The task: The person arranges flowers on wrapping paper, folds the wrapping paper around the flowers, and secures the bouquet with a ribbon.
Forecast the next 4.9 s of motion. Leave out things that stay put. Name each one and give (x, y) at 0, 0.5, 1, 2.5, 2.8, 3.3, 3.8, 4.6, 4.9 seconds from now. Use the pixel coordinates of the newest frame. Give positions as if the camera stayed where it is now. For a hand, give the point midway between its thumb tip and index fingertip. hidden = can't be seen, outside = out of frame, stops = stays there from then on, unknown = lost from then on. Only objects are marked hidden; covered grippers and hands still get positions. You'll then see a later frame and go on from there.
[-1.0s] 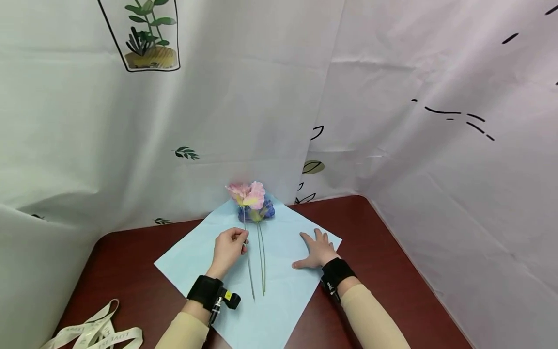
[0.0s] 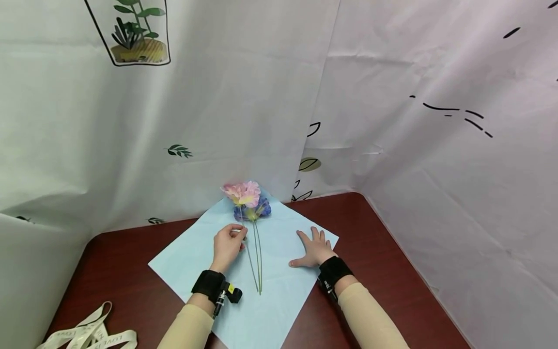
pink artificial flower: (242, 201) (243, 204) (240, 209) (232, 215) (226, 208) (253, 203) (281, 215) (290, 222) (296, 213)
left hand: (245, 231) (250, 234) (251, 239) (240, 230) (234, 223) (250, 220) (262, 241) (278, 260) (274, 251)

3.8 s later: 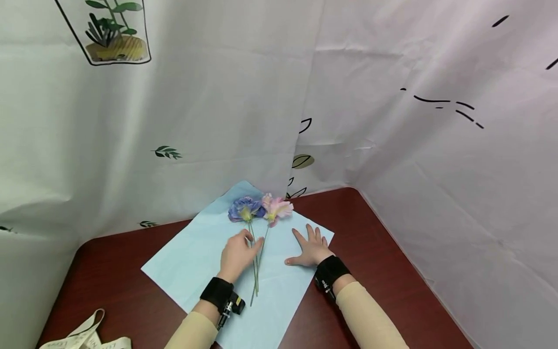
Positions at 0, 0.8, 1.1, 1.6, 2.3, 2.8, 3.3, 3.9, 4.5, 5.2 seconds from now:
pink artificial flower: (274, 214) (283, 221) (288, 212) (234, 191) (234, 207) (233, 209) (228, 212) (223, 214) (215, 225) (215, 225)
left hand: (256, 241) (273, 260) (268, 251) (242, 236) (247, 243) (251, 249) (249, 250) (246, 248) (240, 309) (238, 338)

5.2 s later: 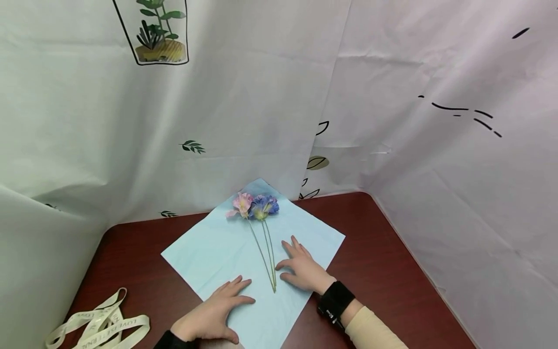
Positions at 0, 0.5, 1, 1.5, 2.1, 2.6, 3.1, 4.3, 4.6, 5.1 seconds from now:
pink artificial flower: (242, 208) (242, 208) (242, 208) (247, 211) (247, 210) (230, 230) stops
blue-purple artificial flowers: (262, 210) (262, 212) (260, 224) stops
light blue and pink wrapping paper: (255, 258) (255, 258) (255, 258) (255, 258) (255, 258) (255, 258) (255, 258) (257, 272) (257, 272) (257, 264)
left hand: (249, 326) (250, 326) (252, 270) (255, 250) (254, 251) (250, 257) (238, 334) (230, 342) (228, 335) (221, 320)
right hand: (280, 277) (274, 280) (274, 280) (273, 279) (272, 279) (276, 284) (293, 311) (303, 316) (302, 311) (307, 313)

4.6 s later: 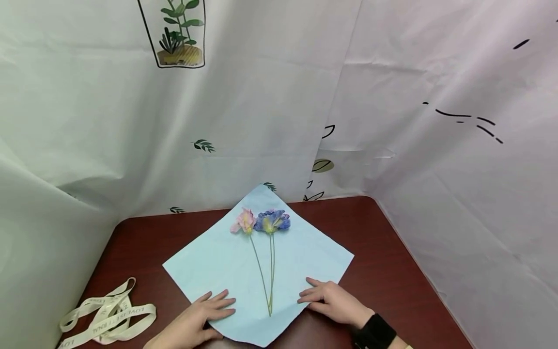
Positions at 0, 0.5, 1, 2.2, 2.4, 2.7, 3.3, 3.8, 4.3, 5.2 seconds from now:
left hand: (231, 327) (225, 313) (222, 303) (276, 313) stops
right hand: (304, 308) (308, 311) (314, 304) (309, 288) (308, 283) (297, 273) (285, 274) (278, 271) (282, 260) (281, 258)

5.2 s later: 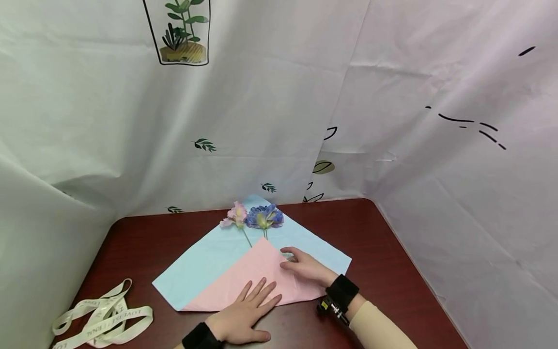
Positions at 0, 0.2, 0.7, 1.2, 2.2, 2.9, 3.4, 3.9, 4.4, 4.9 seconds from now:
left hand: (279, 319) (279, 319) (277, 317) (252, 304) (262, 317) (262, 319) (238, 316) (218, 314) (217, 314) (234, 312)
right hand: (281, 260) (282, 272) (285, 306) (294, 303) (287, 304) (295, 314) (314, 309) (320, 301) (317, 302) (275, 324)

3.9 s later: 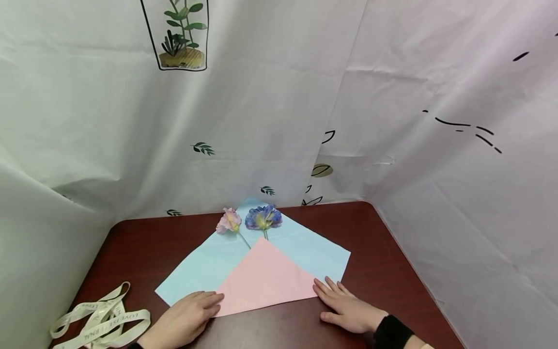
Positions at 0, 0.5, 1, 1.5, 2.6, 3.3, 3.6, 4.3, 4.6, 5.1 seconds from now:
light blue and pink wrapping paper: (256, 265) (260, 264) (264, 265) (273, 264) (282, 259) (283, 258) (282, 258) stops
left hand: (215, 318) (214, 317) (231, 315) (250, 312) (276, 297) (276, 280) (273, 273) (257, 258) (255, 257) (251, 255)
right hand: (318, 304) (314, 306) (272, 328) (264, 327) (262, 311) (277, 317) (278, 310) (280, 306) stops

